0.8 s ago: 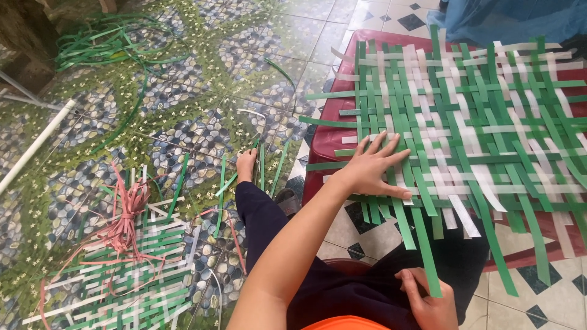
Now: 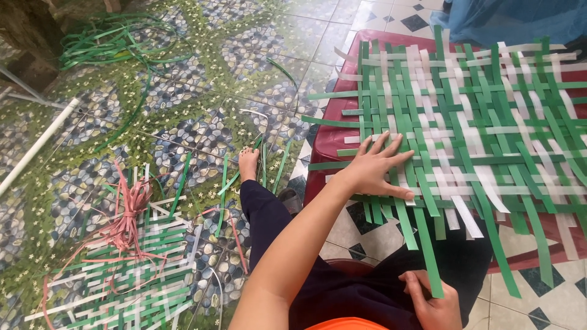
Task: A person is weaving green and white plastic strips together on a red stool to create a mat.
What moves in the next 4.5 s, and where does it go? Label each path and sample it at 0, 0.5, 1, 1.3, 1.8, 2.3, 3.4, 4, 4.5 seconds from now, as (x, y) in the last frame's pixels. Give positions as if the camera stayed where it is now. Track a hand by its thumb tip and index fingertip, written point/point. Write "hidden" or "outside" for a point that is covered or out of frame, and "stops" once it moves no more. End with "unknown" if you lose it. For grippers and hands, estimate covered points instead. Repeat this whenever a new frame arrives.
short green plastic strip: (237, 175) (237, 175) (237, 175) (237, 175) (237, 175) (237, 175) (237, 175) (187, 95) (238, 129)
left hand: (412, 199)/(415, 152) (413, 199)/(416, 152) (412, 199)/(415, 153) (413, 199)/(415, 153) (413, 198)/(416, 154) (413, 198)/(417, 154) (412, 168)/(414, 134) (167, 118)/(162, 120) (225, 146)/(223, 150)

